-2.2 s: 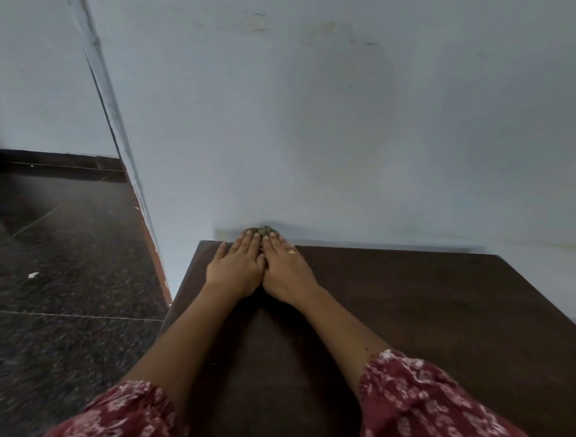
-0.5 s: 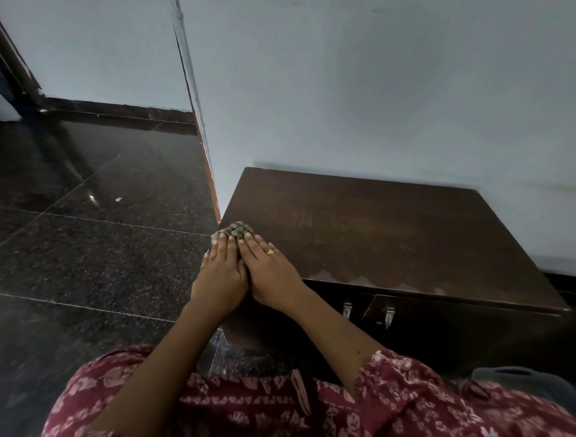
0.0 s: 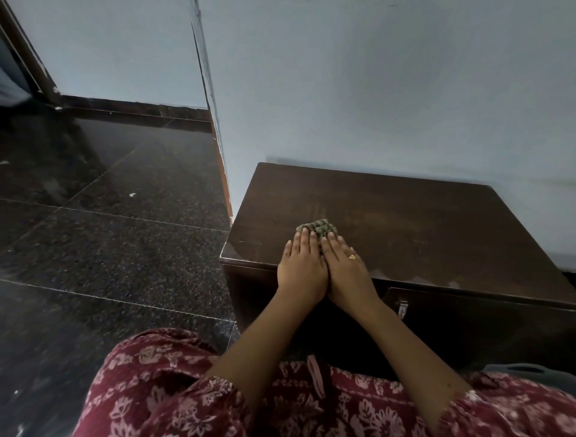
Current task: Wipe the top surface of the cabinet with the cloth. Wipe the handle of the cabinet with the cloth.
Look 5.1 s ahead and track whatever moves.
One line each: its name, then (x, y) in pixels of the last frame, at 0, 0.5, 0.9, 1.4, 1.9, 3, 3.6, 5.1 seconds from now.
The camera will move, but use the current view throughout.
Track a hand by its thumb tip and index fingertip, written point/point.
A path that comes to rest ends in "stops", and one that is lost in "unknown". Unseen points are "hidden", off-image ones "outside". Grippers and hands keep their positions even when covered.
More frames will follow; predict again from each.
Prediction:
green striped cloth: (318, 229) (225, 233) (266, 238) (420, 246) (423, 248) (517, 250) (514, 280) (409, 318)
left hand: (318, 252)/(309, 227) (234, 263)/(218, 238) (279, 266)/(264, 237) (427, 280)/(412, 245) (412, 280)/(410, 240) (513, 268)/(505, 242) (475, 294)/(502, 263) (401, 321)/(394, 315)
right hand: (318, 265)/(321, 233) (239, 264)/(228, 235) (286, 267)/(274, 240) (428, 293)/(425, 252) (410, 281)/(416, 248) (516, 289)/(513, 255) (506, 310)/(508, 277) (406, 316)/(412, 309)

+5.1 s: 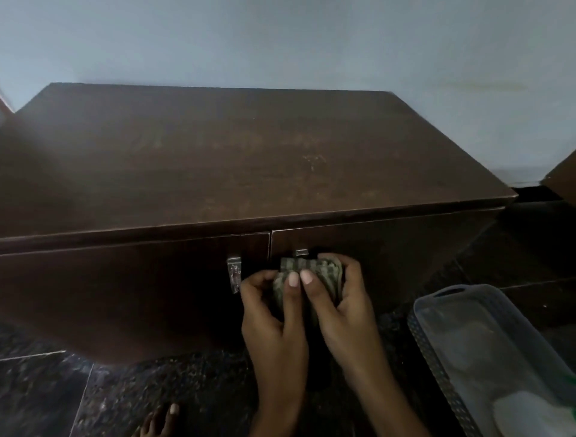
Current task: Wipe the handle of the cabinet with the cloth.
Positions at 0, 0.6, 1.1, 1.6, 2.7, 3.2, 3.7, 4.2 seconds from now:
green striped cloth: (309, 273) (303, 295) (307, 277) (309, 290) (313, 272) (311, 285) (305, 293) (265, 313)
left hand: (295, 281)/(286, 275) (290, 290)/(285, 287) (294, 270)/(288, 269) (298, 284)/(290, 281) (295, 268)/(291, 274) (296, 278)/(292, 287) (290, 291)/(285, 290) (247, 307)/(238, 301)
right hand: (303, 271)/(313, 258) (297, 290)/(299, 283) (301, 262)/(307, 259) (304, 278)/(307, 275) (303, 258)/(306, 258) (303, 265)/(308, 270) (300, 285)/(305, 282) (257, 304)/(261, 296)

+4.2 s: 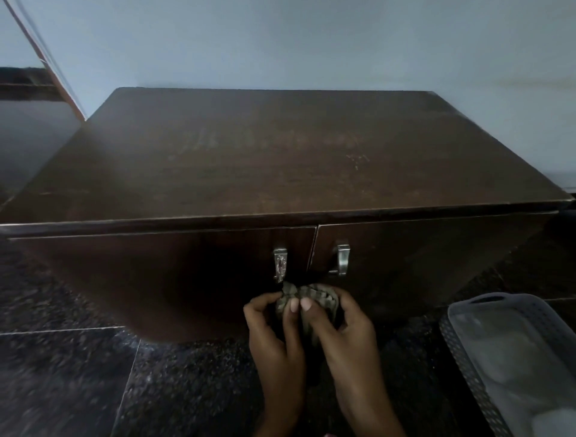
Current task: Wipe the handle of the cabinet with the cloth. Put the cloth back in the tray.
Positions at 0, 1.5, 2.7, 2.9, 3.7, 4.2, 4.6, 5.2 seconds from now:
green striped cloth: (308, 302) (289, 278) (288, 288) (288, 290) (288, 291) (332, 332) (462, 356) (537, 368)
left hand: (290, 296)/(284, 289) (274, 273)/(270, 276) (271, 287)/(267, 286) (272, 286)/(266, 284) (273, 289)/(269, 286) (316, 318)/(303, 314) (456, 365)/(449, 328) (531, 361)/(534, 344)
right hand: (300, 294)/(304, 286) (284, 257)/(289, 260) (281, 280)/(292, 274) (279, 286)/(289, 277) (283, 282)/(290, 276) (344, 326)/(340, 317) (499, 346)/(472, 329) (558, 374)/outside

